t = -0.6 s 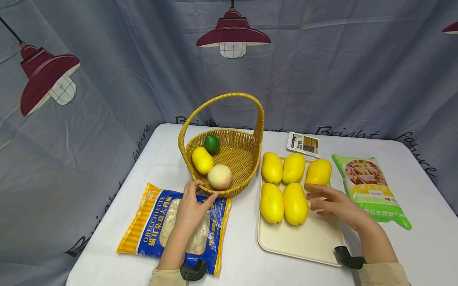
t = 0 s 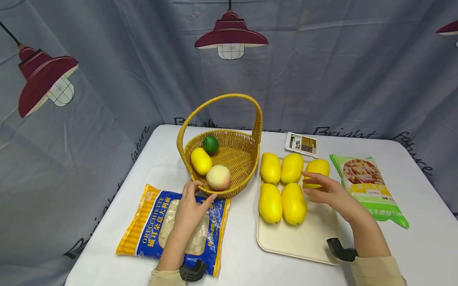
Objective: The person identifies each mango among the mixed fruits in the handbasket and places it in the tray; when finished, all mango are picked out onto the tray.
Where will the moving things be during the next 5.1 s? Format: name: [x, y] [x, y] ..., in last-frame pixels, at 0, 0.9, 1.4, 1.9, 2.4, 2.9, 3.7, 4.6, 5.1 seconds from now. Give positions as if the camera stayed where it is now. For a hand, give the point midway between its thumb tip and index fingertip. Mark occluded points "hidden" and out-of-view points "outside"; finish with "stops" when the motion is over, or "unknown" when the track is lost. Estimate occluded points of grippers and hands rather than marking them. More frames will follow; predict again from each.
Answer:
yellow mango: [200, 161] [200, 161] [200, 161] [200, 161] [201, 161] [200, 162] [207, 154] [233, 146] [263, 155]
dark green lime: [210, 145] [210, 145] [210, 145] [210, 145] [210, 145] [210, 145] [220, 142] [234, 152] [242, 157]
right hand: [309, 182] [249, 158] [220, 149] [212, 153] [206, 155] [204, 155] [211, 148] [240, 140] [272, 149]

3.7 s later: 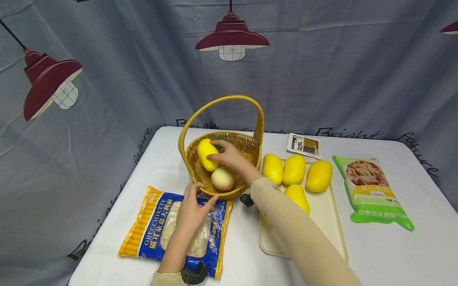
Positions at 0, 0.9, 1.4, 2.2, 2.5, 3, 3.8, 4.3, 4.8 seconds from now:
yellow mango: [208, 155] [234, 147] [264, 157] [318, 189] [327, 204] [326, 212] [323, 210] stops
dark green lime: [221, 144] [235, 153] [244, 158] stops
right hand: [212, 149] [241, 141] [274, 151] [330, 185] [339, 199] [335, 207] stops

